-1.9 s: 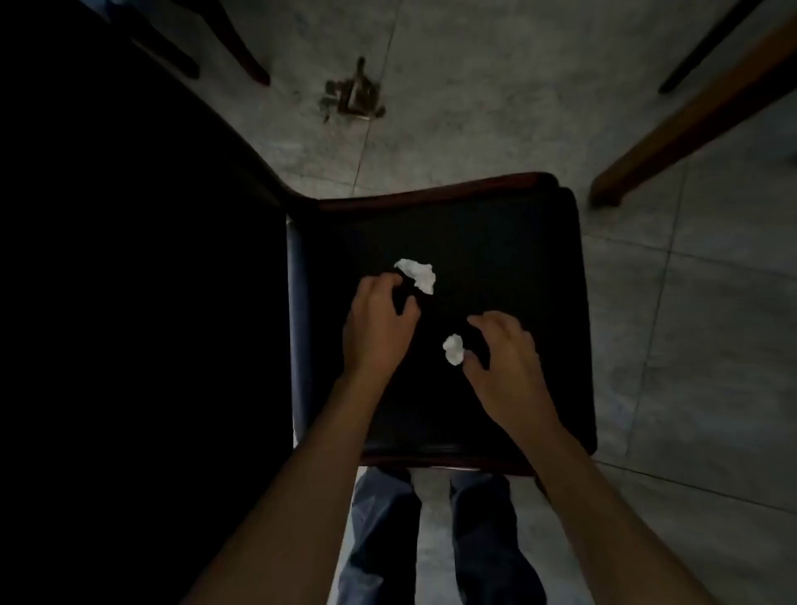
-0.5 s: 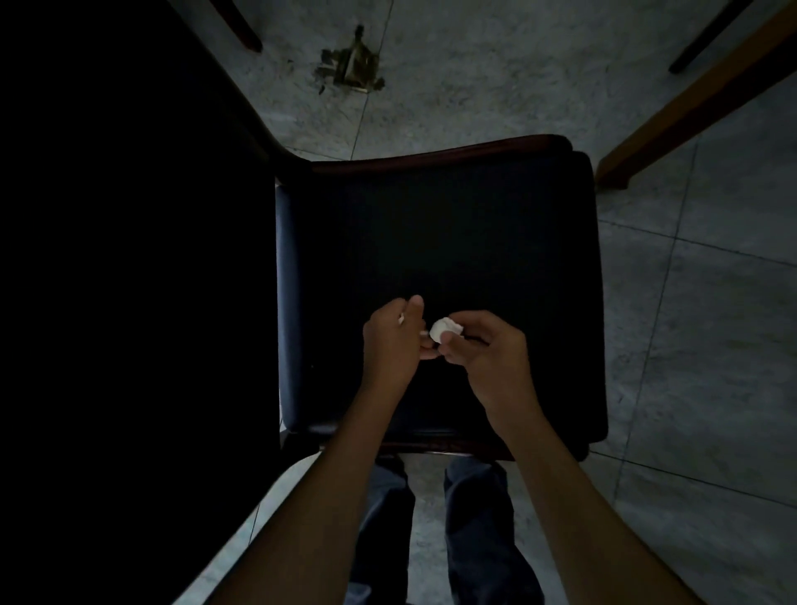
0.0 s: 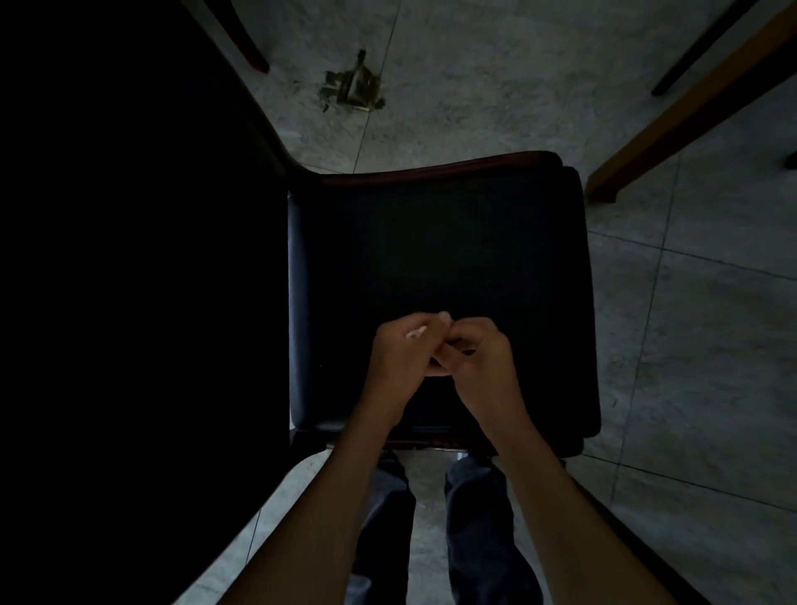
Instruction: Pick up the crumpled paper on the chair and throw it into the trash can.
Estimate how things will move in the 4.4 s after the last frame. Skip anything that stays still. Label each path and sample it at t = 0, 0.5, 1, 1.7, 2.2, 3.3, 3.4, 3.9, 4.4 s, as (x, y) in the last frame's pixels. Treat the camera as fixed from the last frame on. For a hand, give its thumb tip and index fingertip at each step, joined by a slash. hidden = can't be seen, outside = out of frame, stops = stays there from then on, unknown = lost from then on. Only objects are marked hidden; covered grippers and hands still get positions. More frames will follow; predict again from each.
crumpled white paper: (416, 332) (414, 341) hidden hidden hidden hidden hidden hidden outside
left hand: (440, 316)/(454, 329) (405, 347)/(425, 313) unknown
right hand: (431, 340)/(430, 342) (455, 353)/(478, 310) (510, 355)/(679, 27) unknown

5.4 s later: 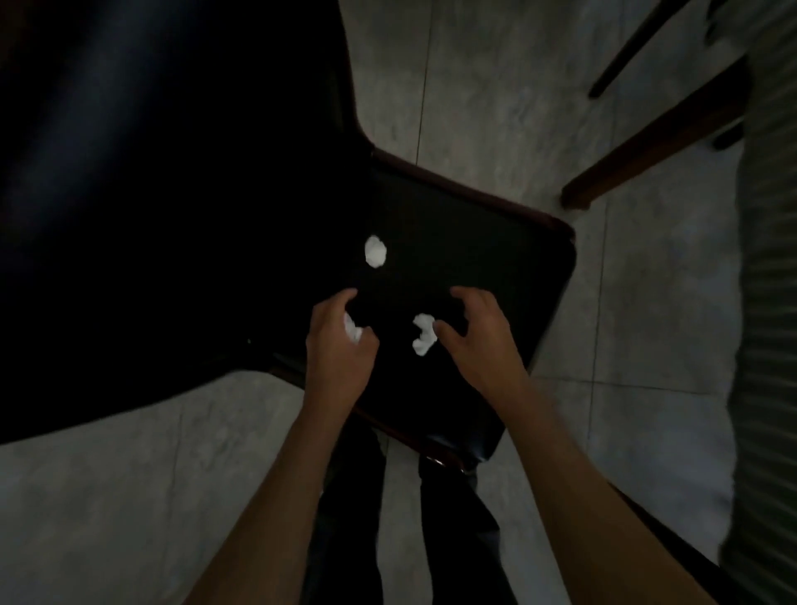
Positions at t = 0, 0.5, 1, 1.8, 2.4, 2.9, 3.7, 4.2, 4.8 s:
crumpled white paper: (352, 329) (355, 340) (363, 332) (326, 305) (317, 299) (332, 299) (329, 278) (268, 140) hidden
crumpled white paper: (425, 334) (429, 334) (398, 318) hidden hidden hidden hidden hidden hidden
crumpled white paper ball: (375, 251) (375, 251) (375, 251) (375, 251) (378, 256) (367, 272) hidden hidden hidden
left hand: (367, 326)/(352, 291) (370, 335)/(360, 310) (361, 311)/(363, 301) (346, 293)/(351, 288) (335, 287)/(329, 281) (339, 273)/(333, 265) (352, 274)/(355, 268) (281, 133)/(280, 40) unknown
right hand: (434, 325)/(451, 291) (427, 336)/(426, 329) (400, 320)/(399, 304) (379, 310)/(369, 295) (375, 268)/(372, 247) (365, 272)/(366, 262) (386, 284)/(392, 259) (430, 156)/outside unknown

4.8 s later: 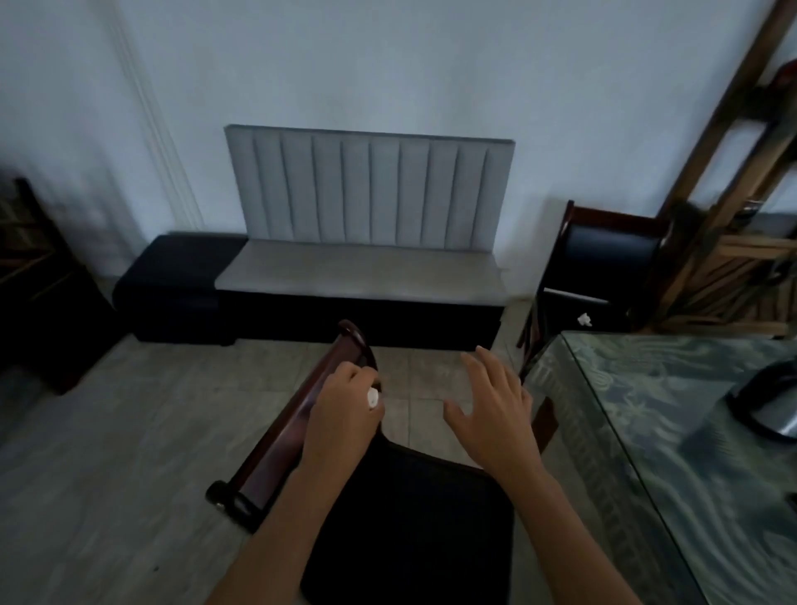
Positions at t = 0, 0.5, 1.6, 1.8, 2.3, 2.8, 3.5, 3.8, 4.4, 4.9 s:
crumpled white paper: (372, 398) (254, 389) (176, 232) (223, 213) (347, 198) (444, 194) (563, 204) (587, 213) (601, 241) (567, 294)
left hand: (374, 400)/(376, 384) (256, 395)/(257, 375) (180, 233)/(180, 224) (223, 217)/(225, 207) (346, 200)/(351, 193) (444, 196)/(451, 190) (564, 206)/(573, 199) (590, 215)/(597, 210) (605, 242)/(608, 240) (571, 295)/(571, 294)
right hand: (446, 401)/(463, 357) (339, 394)/(359, 346) (213, 242)/(232, 225) (253, 224)/(272, 210) (364, 203)/(383, 195) (455, 206)/(478, 202) (584, 213)/(607, 211) (607, 219)/(629, 217) (621, 245)/(637, 247) (581, 307)/(595, 310)

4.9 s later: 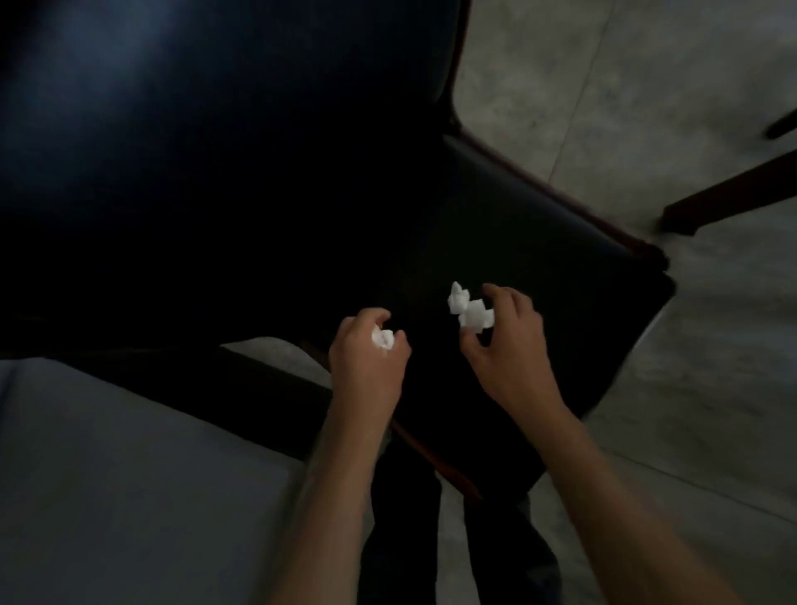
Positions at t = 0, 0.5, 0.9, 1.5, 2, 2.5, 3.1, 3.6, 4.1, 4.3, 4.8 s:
crumpled white paper: (384, 338) (398, 329) (406, 320) (447, 326) (417, 326) (384, 326) (416, 312) (513, 285) hidden hidden hidden
crumpled white paper: (477, 317) (480, 318) (491, 330) (467, 336) hidden hidden hidden hidden hidden hidden hidden
small crumpled white paper: (458, 298) (458, 298) (458, 298) (458, 298) (458, 298) (449, 302) (435, 297) hidden hidden hidden hidden
left hand: (397, 332)/(384, 311) (415, 321)/(405, 311) (427, 309)/(421, 301) (478, 312)/(469, 290) (443, 317)/(441, 306) (399, 320)/(401, 312) (445, 289)/(435, 280) (553, 277)/(549, 267) unknown
right hand: (460, 331)/(485, 286) (477, 329)/(476, 315) (483, 317)/(482, 299) (472, 318)/(464, 312) (483, 307)/(487, 275) (444, 314)/(441, 288) (436, 301)/(432, 297) (582, 308)/(599, 264) unknown

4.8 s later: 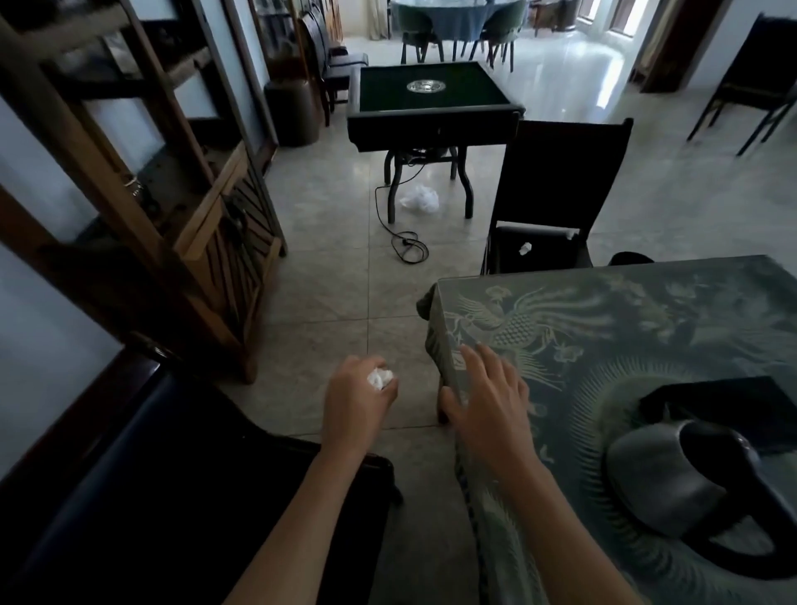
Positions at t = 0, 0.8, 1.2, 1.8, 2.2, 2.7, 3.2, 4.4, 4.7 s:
crumpled white paper: (380, 378) (393, 231) (401, 174) (460, 136) (501, 126) (542, 131) (542, 176) (515, 225) (521, 224)
crumpled white paper: (526, 248) (526, 248) (526, 248) (526, 248) (526, 248) (526, 248) (526, 248) (521, 246) (526, 230)
left hand: (395, 382)/(387, 366) (398, 233)/(395, 225) (405, 175)/(405, 170) (462, 137)/(464, 133) (504, 126)/(507, 122) (545, 133)/(549, 130) (545, 178)/(547, 176) (523, 227)/(522, 228) (530, 225)/(532, 226)
right hand: (445, 390)/(466, 347) (431, 244)/(447, 222) (431, 184)/(450, 168) (481, 147)/(500, 139) (517, 134)/(537, 129) (563, 136)/(584, 134) (561, 190)/(579, 191) (525, 245)/(526, 245) (528, 230)/(529, 228)

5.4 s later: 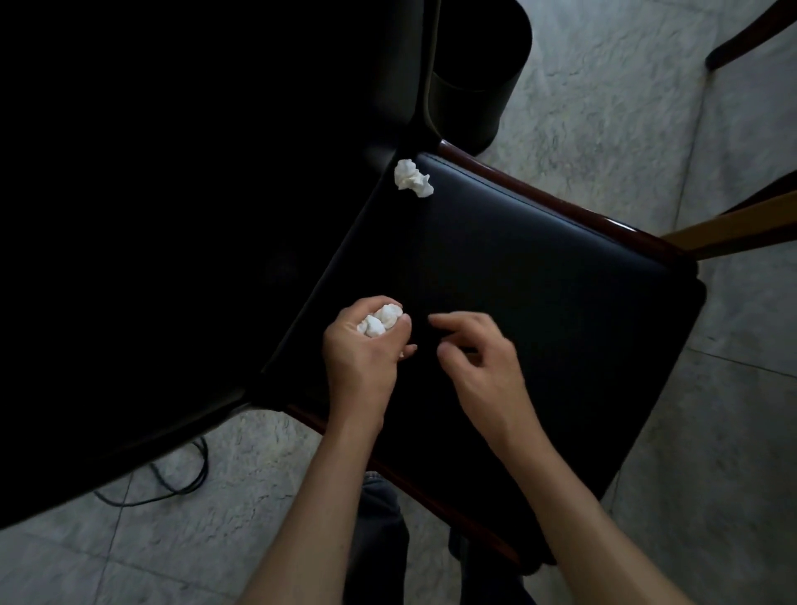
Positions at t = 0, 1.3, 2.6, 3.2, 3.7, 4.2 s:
crumpled white paper: (380, 321) (389, 254) hidden hidden hidden hidden
crumpled white paper: (412, 178) (432, 208) hidden hidden hidden hidden
left hand: (408, 314)/(404, 306) (401, 256)/(400, 246) unknown
right hand: (443, 342)/(428, 318) (430, 210)/(431, 200) unknown

